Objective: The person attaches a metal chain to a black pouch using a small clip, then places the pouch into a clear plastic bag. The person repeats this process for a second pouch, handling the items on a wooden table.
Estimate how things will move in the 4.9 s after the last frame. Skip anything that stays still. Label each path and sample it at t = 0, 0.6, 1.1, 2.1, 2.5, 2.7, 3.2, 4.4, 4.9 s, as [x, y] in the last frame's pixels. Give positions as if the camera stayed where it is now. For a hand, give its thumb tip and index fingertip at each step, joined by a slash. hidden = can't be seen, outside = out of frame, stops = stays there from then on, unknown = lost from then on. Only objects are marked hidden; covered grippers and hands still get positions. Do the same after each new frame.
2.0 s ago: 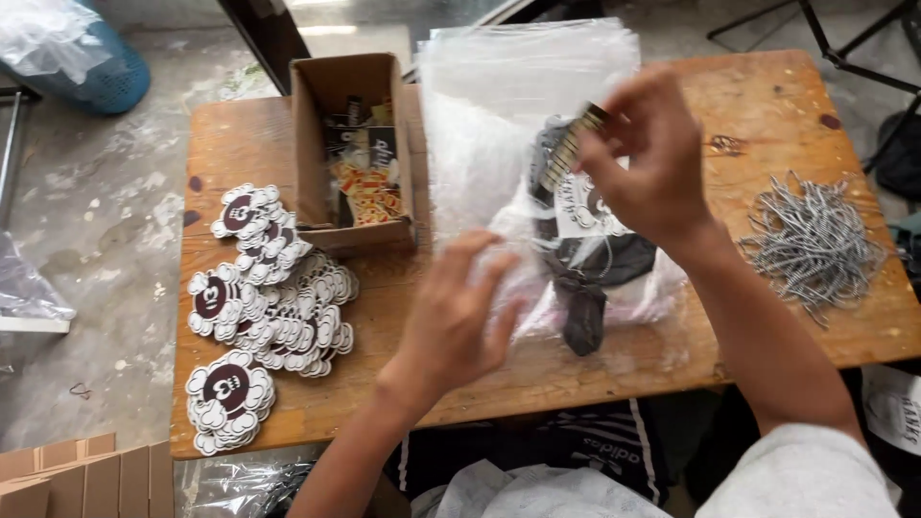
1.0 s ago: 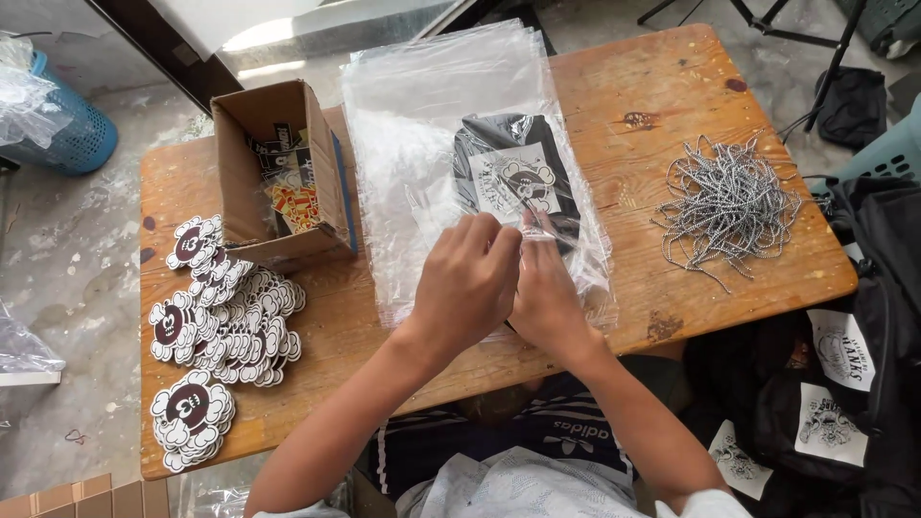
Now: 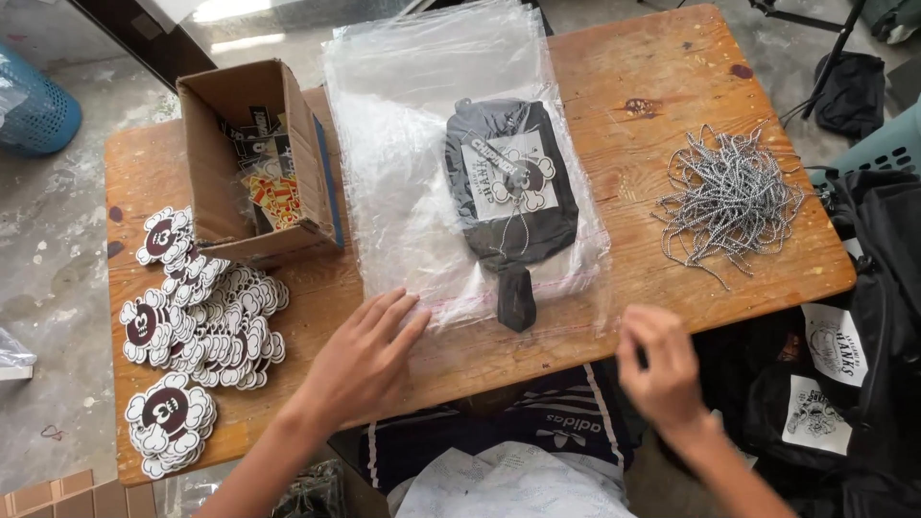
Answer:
black pouch with white printed patch: [509, 184] [509, 184] [509, 184] [516, 161] [602, 58] [559, 129] [511, 141] [764, 35] [486, 266]
clear plastic bag: [460, 173] [467, 171] [457, 162] [463, 163] [625, 102] [568, 143] [489, 166] [757, 44] [489, 233]
left hand: [413, 364]/[429, 310] [386, 326]/[433, 295] [422, 252]/[421, 272] [499, 248]/[530, 192] [468, 240]/[421, 164] [450, 245]/[437, 188] [404, 159]/[420, 127] [382, 177]/[408, 135] [312, 357]/[292, 316]
right hand: [624, 331]/[626, 318] [611, 269]/[584, 263] [588, 200]/[582, 229] [534, 228]/[526, 205] [677, 104]/[685, 94] [598, 139]/[623, 157] [527, 167]/[550, 157] outside [600, 234]/[565, 200]

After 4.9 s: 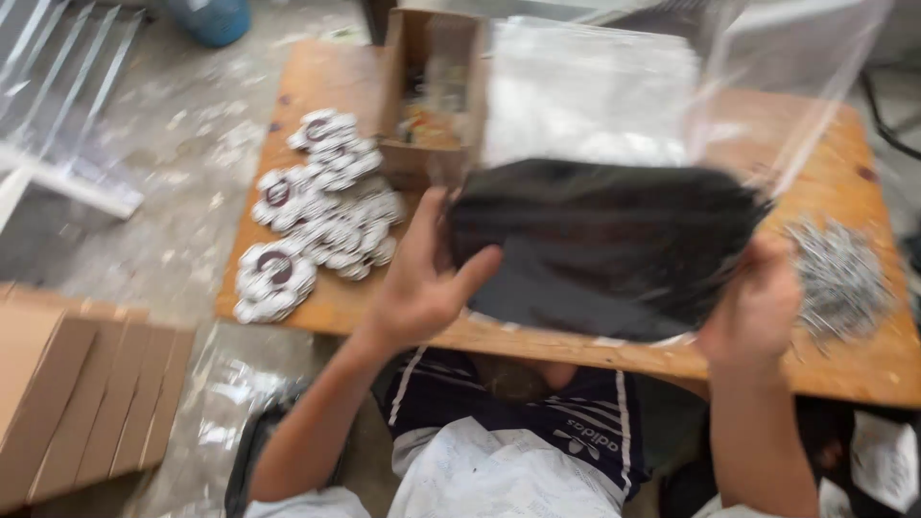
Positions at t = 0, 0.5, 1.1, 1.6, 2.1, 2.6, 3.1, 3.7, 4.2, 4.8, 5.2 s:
black pouch with white printed patch: [604, 248] [331, 475] [300, 461] [296, 435] [296, 435] [296, 435] [296, 435] [296, 435] [296, 435] hidden hidden
clear plastic bag: [626, 216] [294, 465] [265, 463] [274, 415] [274, 415] [274, 415] [274, 415] [274, 415] [274, 415] hidden hidden
clear plastic bag: [590, 101] [590, 101] [590, 101] [590, 101] [590, 101] [638, 140] [623, 143] [602, 154] [602, 157] [597, 151] [597, 151]
black pouch with white Shanks patch: [881, 453] [881, 453] [881, 453] [881, 453] [881, 453] [881, 453] [881, 453] [881, 453] [881, 453] [881, 453] [901, 459]
left hand: [484, 243]/[471, 209] outside outside [263, 444]/[257, 434] [588, 275]/[574, 217] [543, 228]/[548, 208] [535, 228]/[536, 230] [513, 232]/[517, 229] [509, 243]/[508, 240] [527, 279]/[502, 255] [809, 383]/[800, 363]
right hand: [741, 242]/[720, 203] [335, 435]/[328, 431] [276, 420]/[272, 400] [409, 391]/[408, 388] [678, 240]/[692, 211] [688, 269]/[690, 238] [603, 37]/[596, 40] [530, 30]/[536, 47] outside [714, 192]/[724, 157] outside

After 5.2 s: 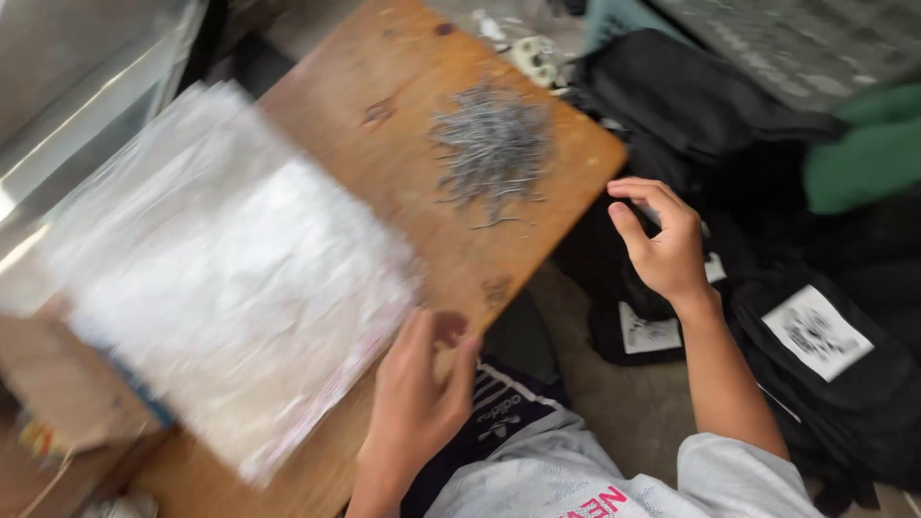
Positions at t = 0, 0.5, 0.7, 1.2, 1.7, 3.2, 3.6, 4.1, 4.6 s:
black pouch with white Shanks patch: [646, 209] [659, 201] [695, 215] [444, 258] [287, 344] [216, 289] stops
short metal ball chain: hidden hidden hidden hidden hidden hidden hidden [432, 185] [236, 297]
left hand: [479, 340]/[462, 329] [644, 222]/[633, 208] [625, 226]/[609, 211] [351, 237]/[339, 218] [147, 333]/[193, 328] [199, 346]/[146, 318] [232, 347]/[225, 320] [256, 381]/[260, 357] outside
right hand: [610, 203]/[608, 192] [703, 211]/[708, 205] [763, 216]/[760, 208] [547, 243]/[540, 258] [214, 294]/[222, 279] [240, 284]/[322, 288] [406, 150]/[418, 150] [431, 188]/[439, 186] [251, 287]/[242, 303]

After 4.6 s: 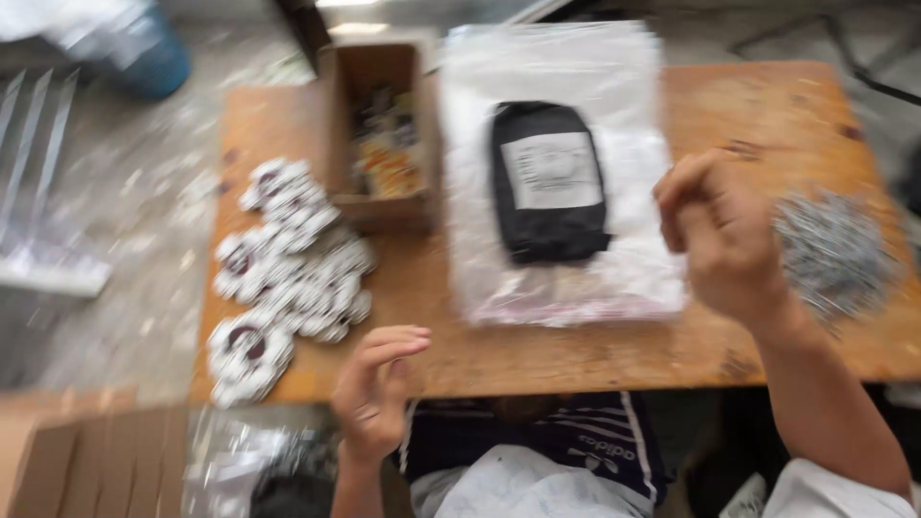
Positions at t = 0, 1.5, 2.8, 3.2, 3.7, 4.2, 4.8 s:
short metal ball chain: [665, 201] hidden hidden hidden [639, 153] [600, 192] [593, 199]
skull and crossbones tag: hidden [244, 352] [241, 317] [444, 257] [588, 174] [559, 208] [560, 218]
left hand: [404, 359]/[420, 353] [326, 455]/[341, 448] [353, 433]/[367, 427] [461, 319]/[409, 273] [584, 183]/[585, 192] [555, 216]/[561, 223] [564, 222]/[563, 226]
right hand: [680, 204]/[674, 210] [289, 382]/[265, 322] [256, 307]/[267, 299] [469, 251]/[471, 253] [655, 165]/[630, 155] [610, 187]/[611, 185] [597, 202]/[599, 204]

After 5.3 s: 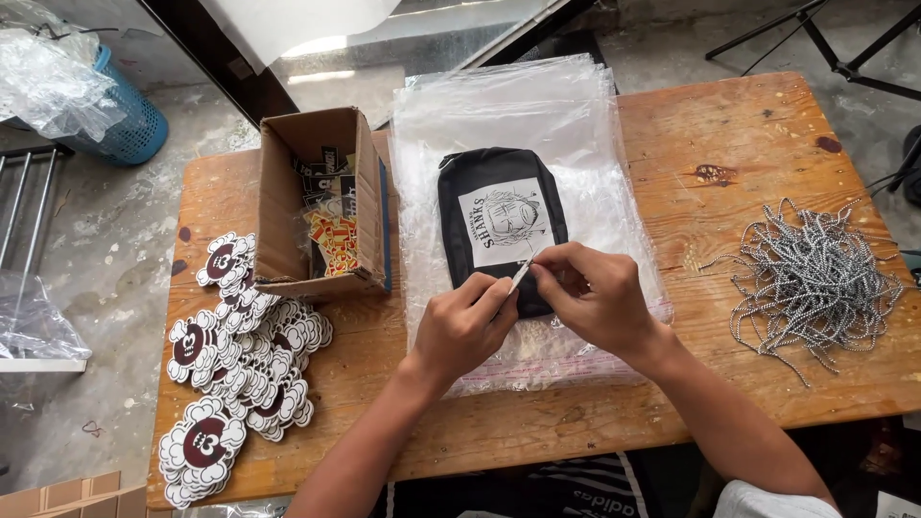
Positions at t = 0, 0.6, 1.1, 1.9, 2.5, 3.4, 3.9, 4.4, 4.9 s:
short metal ball chain: [532, 259] [547, 260] [624, 233] [554, 285] [532, 302] [529, 293] [535, 285] [547, 268] [524, 277]
skull and crossbones tag: [514, 281] [532, 284] [594, 266] [569, 310] [563, 309] [553, 308] [533, 311] [556, 295] [522, 324]
left hand: [515, 290]/[511, 289] [514, 298]/[522, 289] [541, 322]/[550, 276] [499, 321]/[526, 318] [528, 318]/[503, 312] [498, 290]/[498, 301] [514, 289]/[518, 285] [515, 291]/[521, 283] [518, 286]/[525, 273]
right hand: [538, 265]/[539, 266] [559, 259]/[545, 260] [643, 206]/[629, 209] [556, 284]/[560, 282] [547, 314]/[548, 313] [569, 286]/[560, 287] [551, 269]/[543, 263] [565, 231]/[550, 229] [530, 272]/[520, 266]

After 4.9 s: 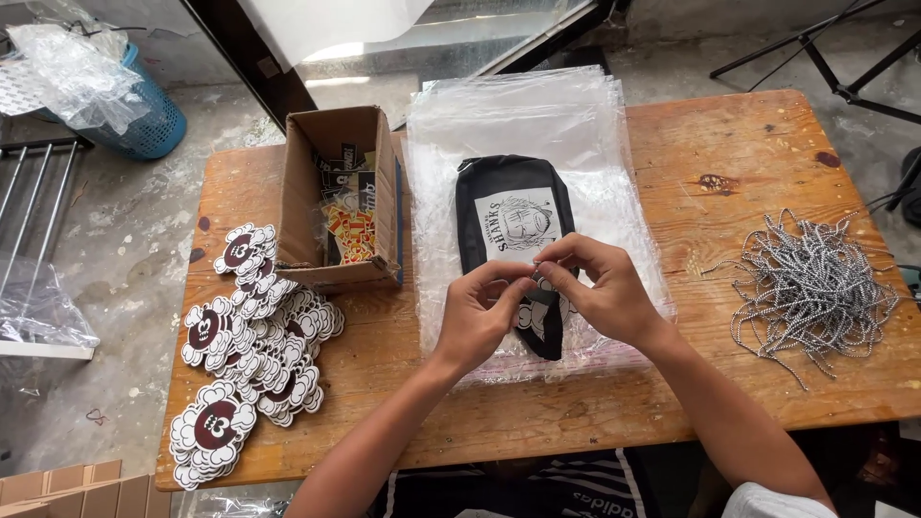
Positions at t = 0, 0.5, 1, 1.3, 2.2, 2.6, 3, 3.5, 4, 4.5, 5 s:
short metal ball chain: [535, 270] [527, 276] [529, 286] [529, 284] [531, 294] [535, 287] [530, 295] stops
left hand: [529, 279]/[536, 267] [530, 280]/[523, 269] [526, 282]/[523, 270] [523, 283]/[533, 273] [531, 290]/[536, 288] [527, 292]/[533, 288] [526, 293]/[531, 293] stops
right hand: [542, 265]/[532, 259] [534, 276]/[526, 269] [539, 286]/[530, 285] [538, 279]/[533, 284] [538, 292]/[542, 298] [539, 279]/[537, 282] [535, 289]/[534, 291] stops

